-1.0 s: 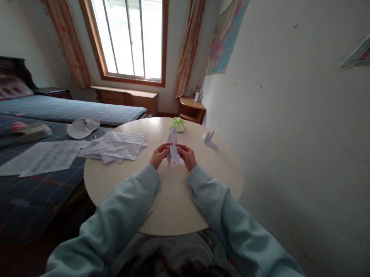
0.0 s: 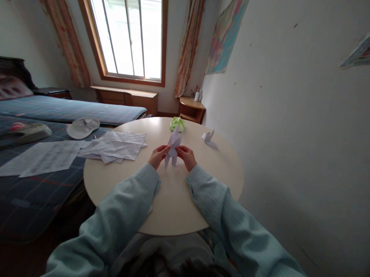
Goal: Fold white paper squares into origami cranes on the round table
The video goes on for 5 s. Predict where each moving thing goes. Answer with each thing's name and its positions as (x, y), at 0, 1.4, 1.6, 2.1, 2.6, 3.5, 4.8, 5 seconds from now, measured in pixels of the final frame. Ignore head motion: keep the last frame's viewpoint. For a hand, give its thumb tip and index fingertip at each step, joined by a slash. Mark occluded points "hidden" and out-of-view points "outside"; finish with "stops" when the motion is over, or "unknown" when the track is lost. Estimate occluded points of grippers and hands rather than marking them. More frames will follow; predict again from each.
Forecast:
left hand: (171, 147)/(171, 148) (175, 152)/(172, 152) (174, 151)/(172, 152) (172, 150)/(166, 151) (169, 149)/(163, 149) (171, 150)/(169, 148) (165, 143)/(167, 147) (164, 142)/(167, 147)
right hand: (176, 148)/(176, 148) (173, 151)/(178, 153) (173, 150)/(178, 153) (178, 146)/(178, 150) (172, 152)/(174, 148) (180, 145)/(184, 148) (179, 149)/(178, 146) (179, 148)/(179, 146)

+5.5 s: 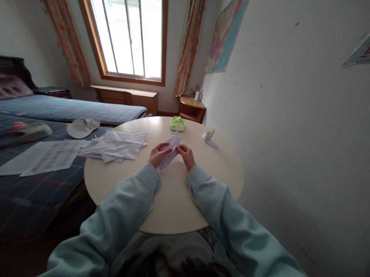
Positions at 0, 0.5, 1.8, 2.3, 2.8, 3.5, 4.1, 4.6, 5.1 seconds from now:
white folded origami paper: (171, 151) (171, 151) (172, 150) (175, 150) (177, 145) (172, 147) (172, 148) (169, 149) (165, 146)
left hand: (173, 149)/(170, 144) (175, 152)/(171, 145) (163, 149)/(162, 146) (163, 147)/(163, 146) (168, 145)/(169, 146) (169, 146)/(169, 146) (164, 150)/(168, 147) (161, 149)/(166, 143) (157, 146)/(161, 143)
right hand: (177, 146)/(176, 148) (176, 148)/(176, 149) (186, 145)/(184, 146) (192, 145)/(190, 145) (189, 143)/(187, 143) (182, 145)/(183, 146) (182, 141)/(174, 144) (184, 141)/(174, 145) (183, 144)/(183, 141)

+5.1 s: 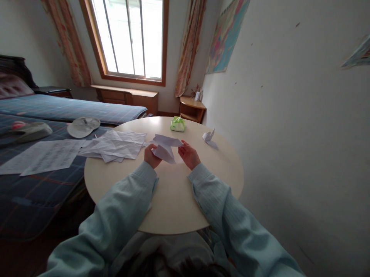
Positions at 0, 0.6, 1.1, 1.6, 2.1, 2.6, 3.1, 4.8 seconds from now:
white folded origami paper: (165, 146) (166, 145) (166, 145) (165, 143) (174, 147) (171, 145) (166, 141) (168, 142)
left hand: (158, 146)/(161, 142) (159, 145)/(161, 143) (161, 145)/(162, 143) (161, 142)/(161, 140) (170, 147)/(171, 145) (168, 145)/(167, 142) (165, 143)/(163, 143) unknown
right hand: (184, 144)/(183, 141) (191, 140)/(185, 141) (182, 146)/(181, 143) (182, 146)/(183, 143) (188, 144)/(188, 143) (189, 145)/(190, 144) (193, 142)/(192, 143) (194, 140)/(189, 140)

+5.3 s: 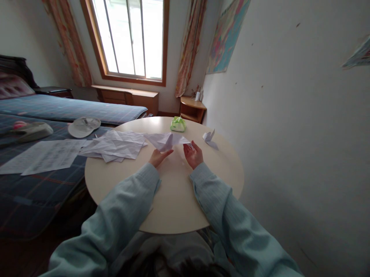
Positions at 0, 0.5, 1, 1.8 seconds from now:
left hand: (172, 149)/(170, 147) (157, 141)/(157, 142) (154, 139)/(154, 138) (156, 144)/(151, 138)
right hand: (191, 142)/(191, 142) (188, 144)/(190, 142) (187, 143)/(188, 141) (187, 154)/(187, 145)

